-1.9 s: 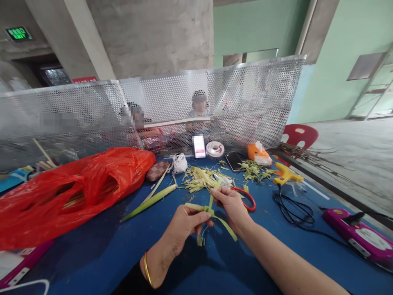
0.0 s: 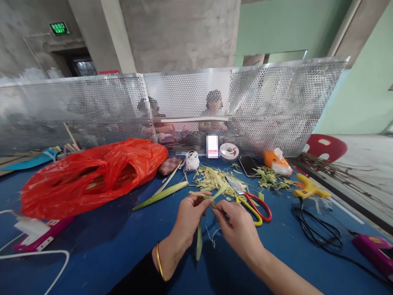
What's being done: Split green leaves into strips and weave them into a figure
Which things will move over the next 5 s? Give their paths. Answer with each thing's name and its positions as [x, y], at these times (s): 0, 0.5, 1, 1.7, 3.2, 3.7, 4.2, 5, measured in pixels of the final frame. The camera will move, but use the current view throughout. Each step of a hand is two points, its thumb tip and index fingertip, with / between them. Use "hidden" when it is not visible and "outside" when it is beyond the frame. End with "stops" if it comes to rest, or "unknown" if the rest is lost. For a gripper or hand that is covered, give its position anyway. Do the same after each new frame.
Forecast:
woven green leaf strip figure: [208, 200] [220, 213] [227, 229] [215, 206] [211, 201] [208, 199] [210, 202] [224, 219]
left hand: [215, 200]/[212, 196] [228, 219]/[226, 218] [234, 231]/[230, 242] [215, 195]/[220, 209] [215, 201]/[214, 195] [212, 200]/[212, 196] [218, 199]/[214, 206] [232, 217]/[228, 232]
right hand: [215, 208]/[218, 220] [220, 203]/[218, 201] [218, 206]/[222, 211] [225, 189]/[225, 208] [213, 209]/[216, 223] [220, 202]/[221, 205] [216, 209]/[222, 222] [217, 208]/[223, 213]

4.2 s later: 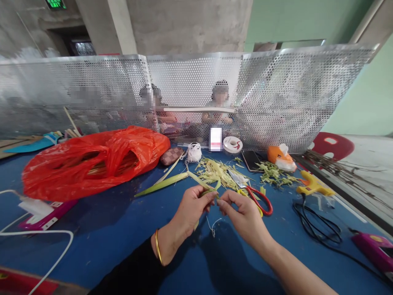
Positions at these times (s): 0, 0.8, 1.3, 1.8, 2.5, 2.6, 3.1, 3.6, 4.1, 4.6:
woven green leaf strip figure: [213, 193] [227, 210] [225, 214] [226, 208] [216, 193] [215, 192] [214, 192] [221, 201] [222, 205] [221, 211]
left hand: [222, 191]/[216, 197] [235, 209]/[230, 223] [240, 226]/[228, 238] [237, 212]/[232, 224] [219, 194]/[219, 194] [219, 194]/[218, 195] [218, 189]/[219, 193] [227, 201]/[228, 206] [233, 208]/[228, 214] [227, 218]/[225, 229]
right hand: [218, 200]/[223, 213] [220, 199]/[226, 204] [219, 201]/[226, 208] [224, 192]/[224, 196] [218, 200]/[225, 214] [218, 200]/[225, 215] [220, 196]/[226, 212] [223, 192]/[228, 202] [224, 191]/[228, 202] [214, 203]/[216, 209]

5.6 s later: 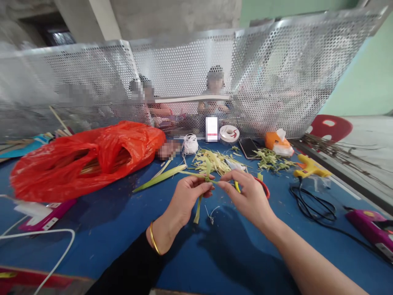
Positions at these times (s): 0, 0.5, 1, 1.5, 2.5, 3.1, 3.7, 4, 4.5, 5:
woven green leaf strip figure: [208, 180] [208, 180] [207, 179] [207, 180] [194, 180] [209, 184] [209, 185] [219, 191] [222, 198] [213, 196]
left hand: [215, 183]/[215, 179] [215, 181]/[213, 183] [211, 179]/[213, 175] [213, 184]/[213, 179] [201, 179]/[199, 173] [212, 185]/[214, 185] [214, 182]/[216, 183] [223, 193]/[225, 195] [218, 186]/[229, 200] [221, 191]/[222, 198]
right hand: [220, 180]/[223, 185] [218, 186]/[222, 200] [209, 193]/[210, 194] [209, 194]/[212, 207] [215, 187]/[216, 202] [215, 185]/[215, 194] [262, 156]/[241, 165] [218, 181]/[219, 187] [220, 183]/[221, 190] [218, 191]/[215, 193]

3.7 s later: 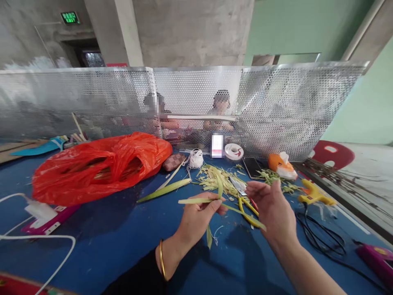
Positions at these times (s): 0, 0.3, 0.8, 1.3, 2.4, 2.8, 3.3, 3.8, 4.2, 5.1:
woven green leaf strip figure: [218, 202] [227, 209] [231, 218] [221, 214] [207, 195] [206, 199] [215, 203] [218, 208] [215, 205] [214, 207]
left hand: [223, 200]/[224, 201] [231, 212]/[233, 214] [227, 205]/[237, 220] [229, 210]/[230, 218] [211, 191]/[214, 192] [211, 193]/[213, 193] [221, 199]/[220, 199] [220, 202]/[221, 204] [217, 205]/[216, 201] [219, 205]/[217, 201]
right hand: [270, 179]/[249, 185] [227, 199]/[227, 205] [230, 202]/[230, 209] [227, 210]/[224, 212] [211, 233]/[205, 234] [209, 228]/[203, 226] [222, 208]/[221, 213] [221, 202]/[227, 209] [219, 202]/[226, 212] [223, 212]/[216, 217]

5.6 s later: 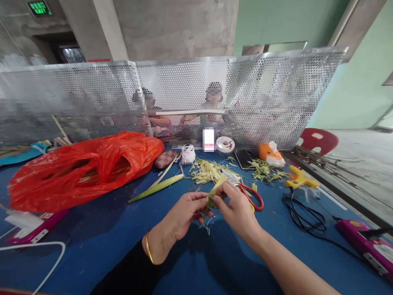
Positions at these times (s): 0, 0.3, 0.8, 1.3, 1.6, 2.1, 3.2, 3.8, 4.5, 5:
left hand: [215, 199]/[215, 202] [215, 199]/[214, 201] [210, 201]/[209, 198] [210, 201]/[211, 199] [212, 203]/[212, 202] [209, 204]/[210, 200] [210, 200]/[210, 196] [210, 195]/[209, 192] [213, 200]/[212, 197] [214, 200]/[212, 201]
right hand: [215, 194]/[217, 200] [216, 195]/[217, 199] [218, 197]/[217, 198] [216, 198]/[209, 199] [214, 194]/[215, 199] [216, 195]/[215, 201] [217, 191]/[221, 201] [217, 189]/[217, 195] [213, 195]/[218, 197] [213, 195]/[215, 192]

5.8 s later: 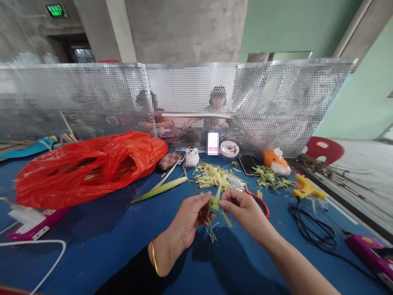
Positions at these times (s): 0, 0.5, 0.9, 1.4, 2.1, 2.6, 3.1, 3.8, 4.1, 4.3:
woven green leaf strip figure: [214, 203] [217, 206] [215, 204] [216, 207] [216, 206] [221, 212] [224, 210] [207, 192] stops
left hand: [215, 194]/[213, 205] [220, 198]/[218, 207] [216, 196]/[216, 203] [219, 201]/[218, 205] [217, 200]/[217, 202] [222, 203]/[228, 211] [224, 205]/[225, 219] [214, 196]/[215, 195] [212, 195]/[212, 195] [211, 195]/[210, 193]
right hand: [219, 200]/[224, 207] [222, 205]/[226, 209] [219, 202]/[220, 205] [219, 204]/[222, 207] [220, 201]/[223, 203] [220, 197]/[222, 201] [225, 188]/[233, 201] [207, 209]/[208, 223] [205, 217]/[212, 233] [220, 201]/[223, 210]

